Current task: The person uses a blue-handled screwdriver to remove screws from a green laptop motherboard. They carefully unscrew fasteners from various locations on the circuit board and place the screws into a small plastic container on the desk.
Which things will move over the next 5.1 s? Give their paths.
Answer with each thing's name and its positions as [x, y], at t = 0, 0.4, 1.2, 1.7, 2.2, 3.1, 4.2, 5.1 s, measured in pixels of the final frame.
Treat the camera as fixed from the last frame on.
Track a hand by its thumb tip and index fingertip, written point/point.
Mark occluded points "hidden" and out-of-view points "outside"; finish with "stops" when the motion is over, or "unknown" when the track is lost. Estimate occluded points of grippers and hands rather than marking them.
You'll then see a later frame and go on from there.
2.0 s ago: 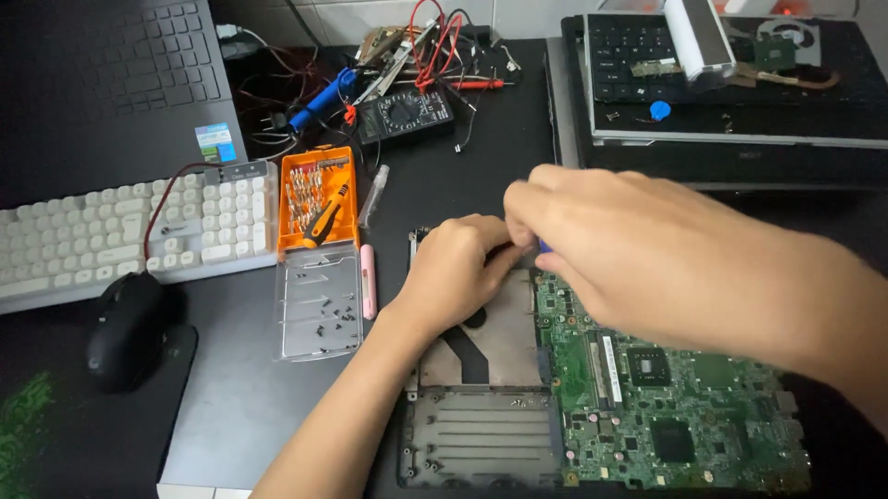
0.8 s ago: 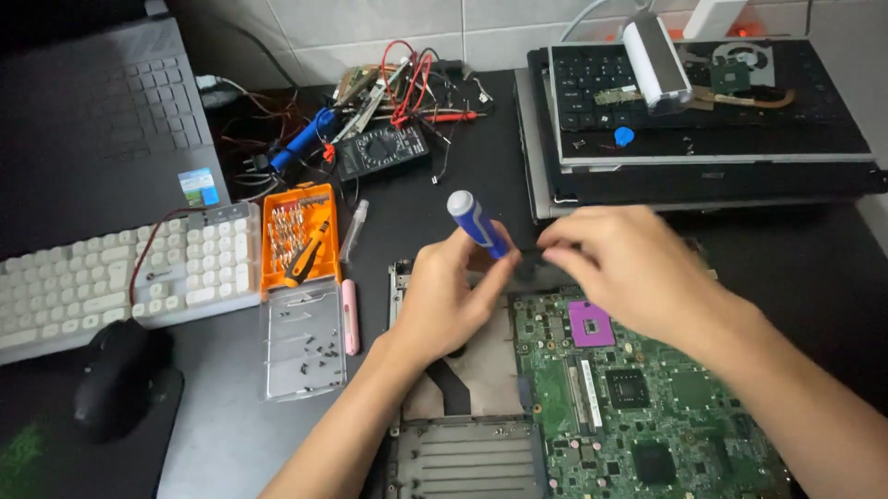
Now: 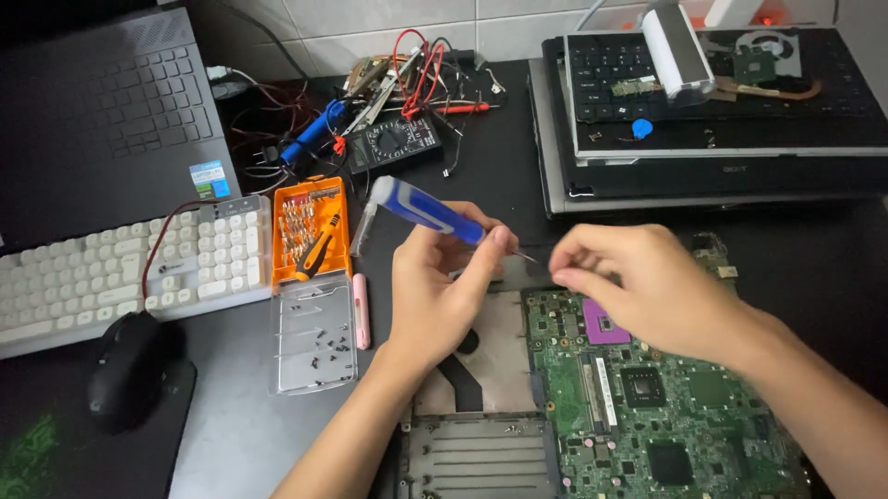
blue-handled screwdriver: [447, 222] [474, 241] [483, 255] [497, 262] [580, 276] [589, 285] [578, 282] [597, 310]
tiny screw: hidden [590, 302] [583, 315] [581, 323] hidden hidden hidden hidden
left hand: [504, 235]/[492, 231] [543, 264]/[526, 253] [550, 286]/[534, 269] [557, 300]/[546, 282] [581, 315]/[573, 299] [578, 319]/[574, 318] [576, 316]/[568, 313] [590, 341]/[581, 333]
right hand: [559, 280]/[552, 283] [599, 327]/[589, 309] [591, 340]/[585, 319] [582, 341]/[570, 318] [568, 341]/[573, 324] [575, 340]/[598, 346] [570, 334]/[571, 333] [622, 309]/[595, 272]

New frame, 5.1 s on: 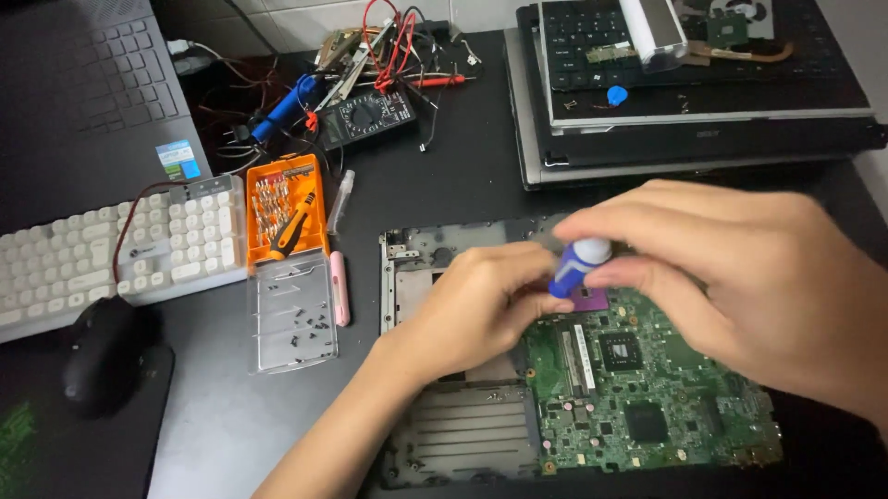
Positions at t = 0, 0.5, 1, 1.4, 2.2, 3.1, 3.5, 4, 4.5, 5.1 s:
blue-handled screwdriver: [574, 272] [571, 261] [568, 258] [549, 285] [579, 271] [578, 262] [563, 277] [567, 273] [573, 272] [566, 257]
left hand: [570, 305]/[561, 297] [566, 304]/[560, 300] [570, 314]/[565, 301] [561, 310]/[561, 317] [548, 301]/[554, 315] [572, 310]/[564, 299] [571, 307]/[545, 319] [567, 307]/[553, 314] [554, 315]/[562, 300] [482, 224]/[492, 252]
right hand: [597, 266]/[570, 229] [562, 270]/[593, 253] [546, 286]/[634, 268] [581, 298]/[600, 298] [552, 324]/[601, 255] [542, 290]/[634, 262] [567, 306]/[619, 277] [573, 295]/[609, 263] [563, 299]/[586, 264] [520, 284]/[587, 262]

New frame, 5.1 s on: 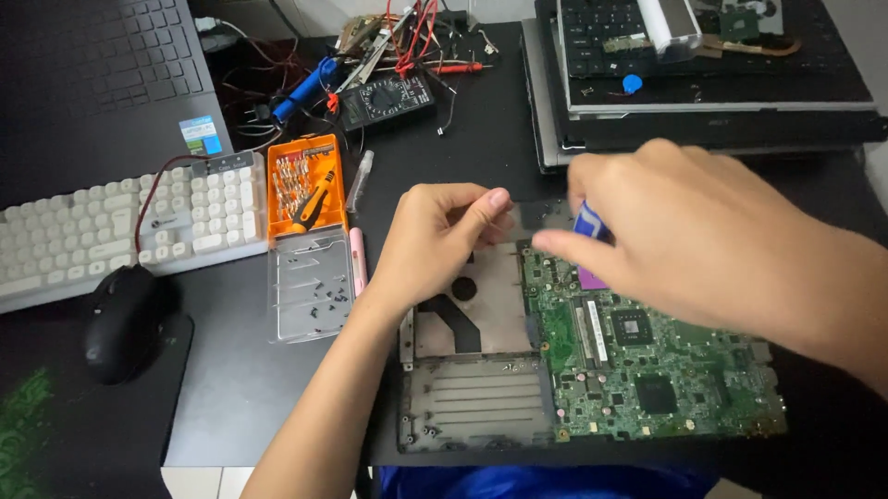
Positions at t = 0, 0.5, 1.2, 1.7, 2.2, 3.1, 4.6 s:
blue-handled screwdriver: [587, 225] [580, 230] [484, 133] [476, 155] [472, 222] [473, 276] [589, 303]
tiny screw: hidden hidden hidden hidden [581, 289] [567, 335] hidden
left hand: [507, 194]/[513, 224] [521, 208]/[515, 242] [540, 158]/[545, 158] [517, 177]/[520, 172] [549, 252]/[552, 250] [539, 314]/[546, 320] [553, 332]/[543, 334]
right hand: [543, 249]/[606, 230] [540, 254]/[572, 255] [610, 136]/[606, 166] [584, 213]/[577, 218] [588, 312]/[576, 313] [574, 340]/[572, 347] [554, 357]/[556, 353]

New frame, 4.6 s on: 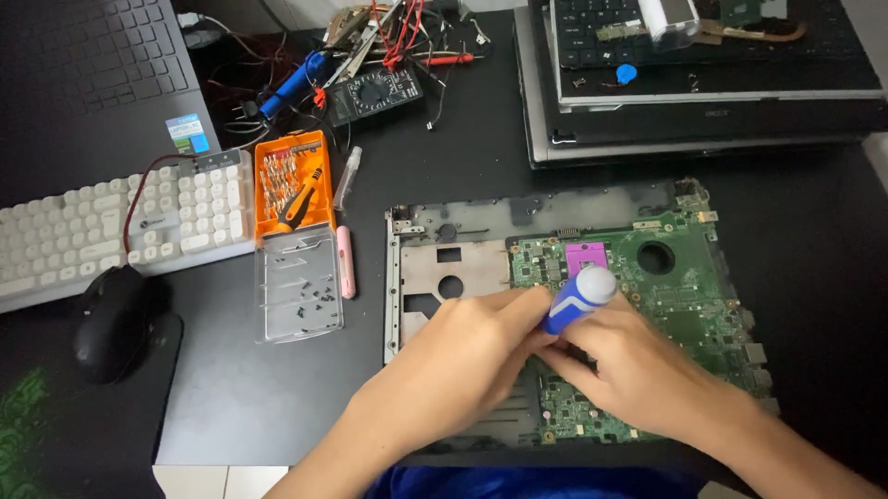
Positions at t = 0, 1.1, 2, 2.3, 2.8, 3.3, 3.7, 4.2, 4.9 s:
blue-handled screwdriver: [572, 305] [554, 309] [571, 299] [548, 323] [562, 313] [566, 295] [565, 327] [565, 306] [540, 336]
left hand: [535, 334]/[524, 337] [530, 330]/[535, 330] [561, 343]/[546, 355] [550, 352]/[555, 347] [560, 355]/[559, 347] [553, 345]/[553, 335] [548, 360]/[538, 350] [544, 348]/[545, 343] [525, 348]/[533, 359]
right hand: [541, 357]/[543, 353] [548, 344]/[532, 348] [522, 350]/[608, 305] [596, 330]/[543, 311] [524, 365]/[632, 324] [525, 331]/[637, 297] [521, 371]/[634, 328] [522, 356]/[672, 324] [533, 364]/[583, 333]

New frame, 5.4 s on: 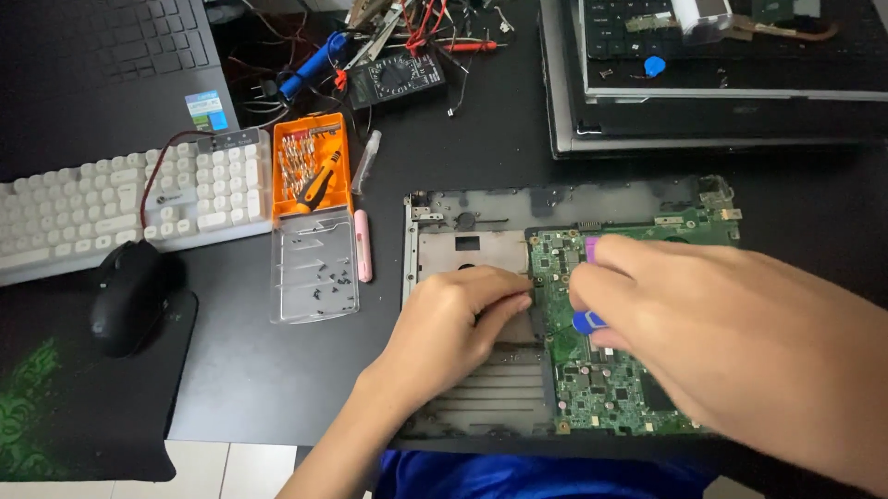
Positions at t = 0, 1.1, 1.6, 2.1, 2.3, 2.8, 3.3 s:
blue-handled screwdriver: [588, 322] [618, 299] [582, 332] [587, 333] [596, 312] [582, 316] [520, 357]
left hand: [524, 301]/[529, 291] [525, 296]/[530, 292] [523, 297]/[531, 291] [520, 298]/[528, 291] [520, 296]/[528, 293] [522, 297]/[530, 294] [527, 349]/[573, 323]
right hand: [605, 330]/[640, 337] [555, 315]/[611, 262] [575, 348]/[546, 288] [587, 356]/[542, 283] [584, 334]/[583, 280] [569, 340]/[581, 293] [494, 335]/[518, 266]

